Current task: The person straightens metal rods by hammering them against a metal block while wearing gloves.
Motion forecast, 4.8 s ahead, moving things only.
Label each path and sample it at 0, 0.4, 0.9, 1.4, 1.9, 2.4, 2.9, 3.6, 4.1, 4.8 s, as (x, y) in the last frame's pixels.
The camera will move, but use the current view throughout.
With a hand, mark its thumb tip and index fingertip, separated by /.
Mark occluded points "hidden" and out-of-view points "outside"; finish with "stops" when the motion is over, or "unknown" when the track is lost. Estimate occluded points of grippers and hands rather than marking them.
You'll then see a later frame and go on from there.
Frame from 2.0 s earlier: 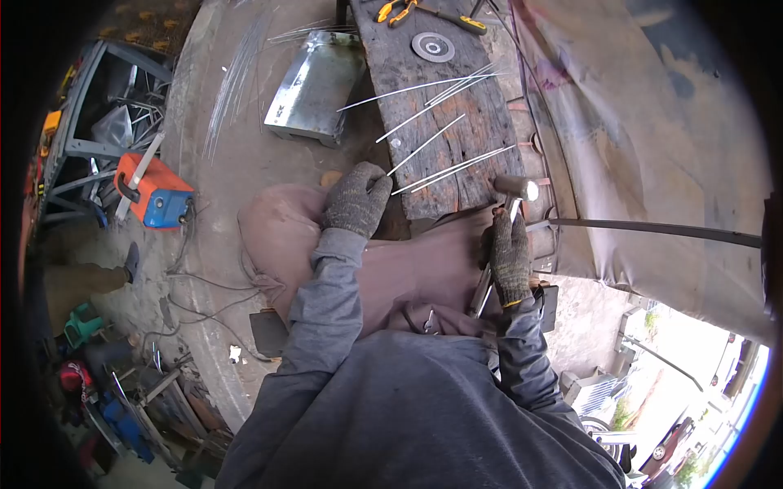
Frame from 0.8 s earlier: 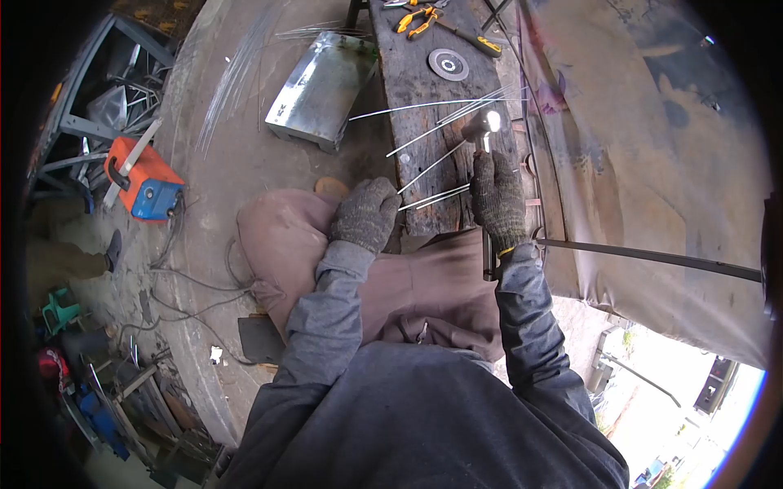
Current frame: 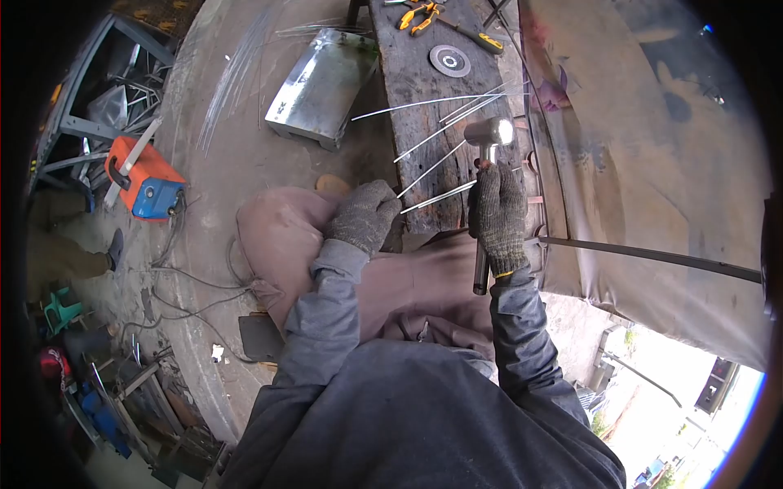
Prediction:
steel hammer: (488, 165) (483, 174) (470, 174) (479, 187) (484, 157) (476, 168) (478, 184) (475, 168) (481, 183) (474, 179)
short thin metal rod: (431, 169) (425, 174) (422, 177) (431, 168) (429, 168) (424, 171) (427, 170) (419, 180) (425, 178) (420, 183)
left hand: (395, 202)/(387, 201) (386, 211)/(381, 208) (390, 211)/(385, 207) (394, 210)/(388, 207) (390, 209)/(385, 205) (390, 210)/(384, 208) (391, 211)/(382, 209) (377, 222)/(373, 215) (387, 219)/(378, 214) (390, 217)/(381, 214)
right hand: (486, 168)/(475, 182) (481, 182)/(467, 185) (465, 187)/(464, 185) (478, 190)/(473, 199) (482, 164)/(477, 165) (474, 176)/(466, 180) (470, 195)/(472, 194) (470, 173)/(468, 180) (480, 188)/(475, 201) (471, 188)/(470, 192)

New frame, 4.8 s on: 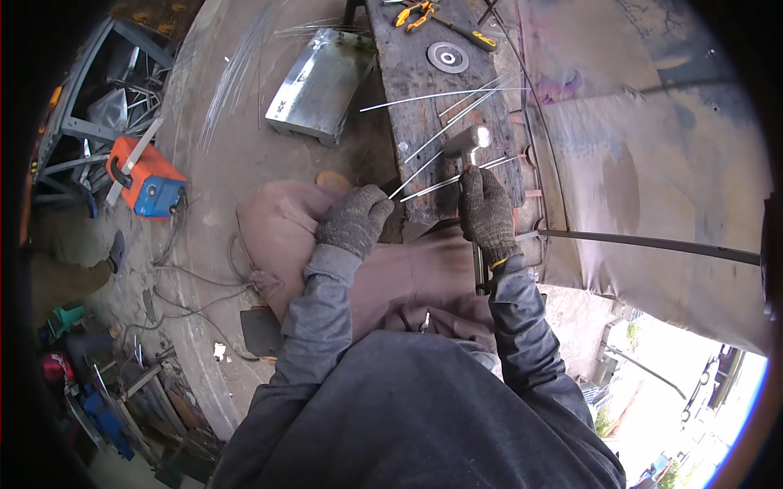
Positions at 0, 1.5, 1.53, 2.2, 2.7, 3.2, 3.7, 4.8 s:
short thin metal rod: (418, 172) (410, 144) (414, 146) (427, 117) (404, 92) (413, 111) (422, 139) (430, 142)
long curved metal rod: (443, 94) (443, 94) (443, 94) (447, 97) (452, 74) stops
left hand: (389, 206)/(380, 204) (370, 182)/(365, 179) (373, 182)/(368, 179) (388, 133)/(379, 127) (362, 115)/(354, 117) (372, 140)/(361, 141) (441, 150)/(424, 129) (443, 153)/(434, 132)

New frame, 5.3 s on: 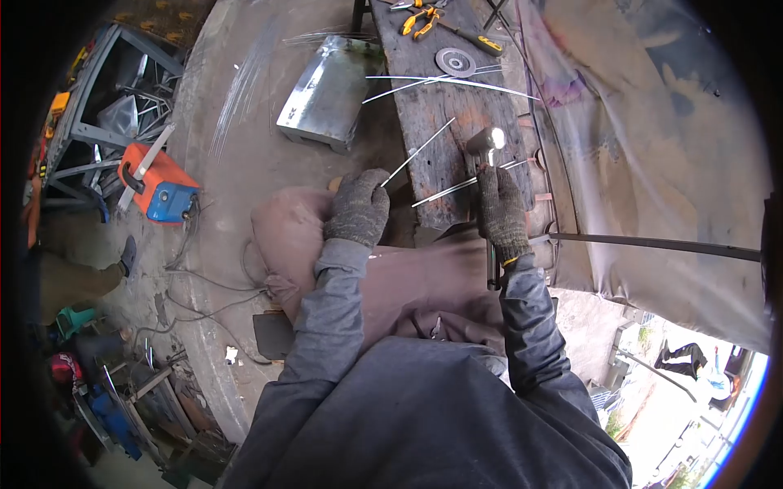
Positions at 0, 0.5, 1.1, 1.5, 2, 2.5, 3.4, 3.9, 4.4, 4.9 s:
steel hammer: (489, 166) (468, 131) (481, 155) (482, 155) (483, 147) (487, 142) (479, 149) (460, 146) (473, 136) (477, 131)
short thin metal rod: (418, 152) (421, 151) (419, 153) (457, 154) (471, 143) (480, 148) (427, 155) (421, 163) (425, 159) (427, 155)
left hand: (379, 190)/(382, 174) (382, 192)/(386, 181) (381, 193)/(383, 181) (459, 171)/(450, 152) (487, 160)/(460, 120) (490, 157)/(474, 130) (397, 198)/(391, 194) stops
right hand: (481, 177)/(485, 178) (460, 138)/(464, 153) (477, 156)/(476, 167) (475, 161)/(477, 166) (477, 158)/(474, 168) (478, 161)/(472, 167) (474, 156)/(470, 163) (453, 159)/(460, 164) (468, 143)/(471, 151) (467, 136)/(473, 148)

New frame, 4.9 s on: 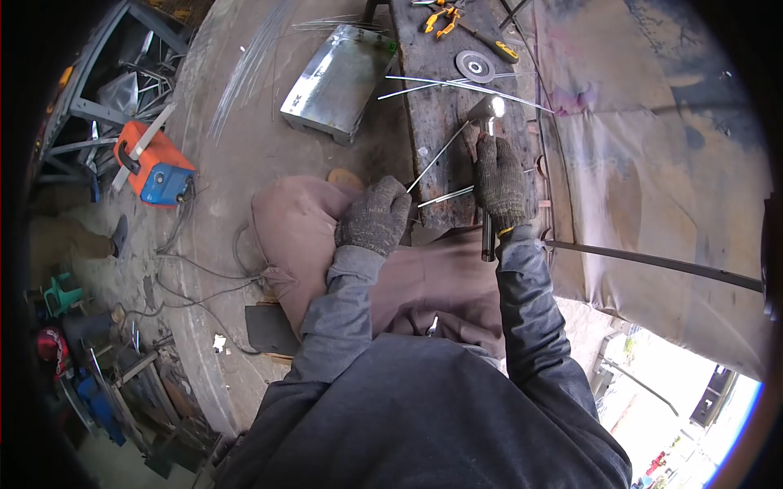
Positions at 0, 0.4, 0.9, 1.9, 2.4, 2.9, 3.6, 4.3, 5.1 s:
steel hammer: (489, 137) (486, 129) (484, 139) (501, 162) (499, 157) (500, 156) (499, 163) (500, 165) (495, 170)
short thin metal rod: (437, 156) (438, 155) (436, 158) (422, 161) (504, 156) (496, 145) (480, 163) (448, 155) (460, 149)
left hand: (406, 198)/(396, 196) (408, 198)/(398, 195) (407, 200)/(398, 197) (416, 184)/(403, 173) (513, 174)/(489, 125) (513, 168)/(488, 124) (500, 173)/(473, 155) (419, 202)/(410, 195) (431, 188)/(417, 183)
right hand: (480, 141)/(483, 153) (479, 134)/(483, 146) (478, 145)/(480, 158) (495, 167)/(494, 170) (493, 166)/(488, 177) (495, 166)/(488, 178) (494, 168)/(491, 178) (496, 167)/(492, 171) (493, 176)/(487, 185)

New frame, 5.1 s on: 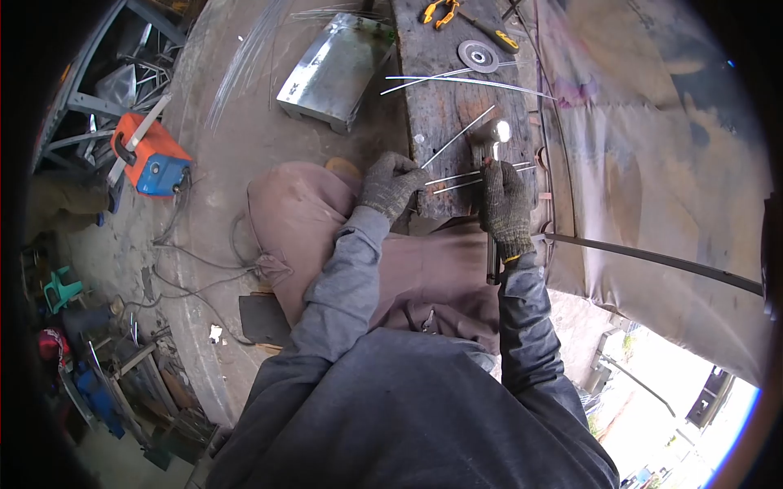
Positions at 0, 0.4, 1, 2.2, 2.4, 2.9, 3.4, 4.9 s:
steel hammer: (493, 159) (474, 153) (480, 155) (506, 149) (505, 149) (498, 165) (498, 166) (506, 150)
short thin metal rod: (458, 137) (447, 146) (448, 145) (503, 150) (504, 151) (462, 82) (454, 107) (508, 153)
left hand: (427, 177)/(413, 171) (429, 176)/(415, 171) (427, 178)/(415, 172) (510, 164)/(497, 121) (508, 162)/(500, 121) (461, 95)/(451, 74) (445, 153)/(439, 138) (514, 166)/(501, 125)
right hand: (491, 164)/(485, 175) (470, 161)/(469, 172) (470, 164)/(468, 179) (497, 170)/(485, 171) stops

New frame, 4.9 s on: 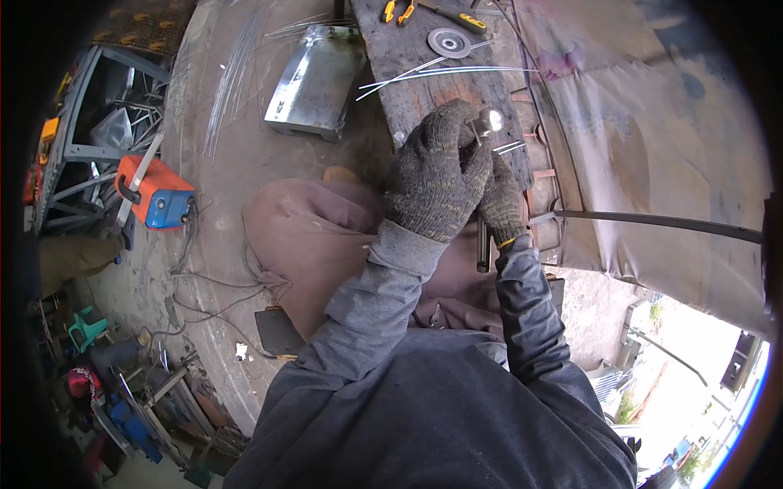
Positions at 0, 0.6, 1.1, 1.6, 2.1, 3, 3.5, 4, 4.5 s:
steel hammer: (488, 132) (491, 128) (491, 130) (483, 149) (475, 145) (467, 142) (484, 129) (474, 131) (469, 134)
short thin metal rod: (476, 134) (482, 150) (480, 137) (422, 143) (423, 151) (422, 154) (423, 155) (419, 158) (417, 160)
left hand: (486, 147)/(463, 107) (490, 152)/(477, 134) (489, 150)/(471, 137) (389, 185)/(380, 184) (395, 190)/(385, 191) (395, 193)/(385, 194) (389, 204)/(378, 203) stops
right hand: (481, 157)/(474, 161) (475, 160)/(469, 159) (479, 160)/(473, 165) (474, 167)/(472, 154) (470, 155)/(466, 162) (462, 149)/(462, 156) (476, 136)/(474, 149) (468, 140)/(466, 141) (459, 140)/(464, 148)

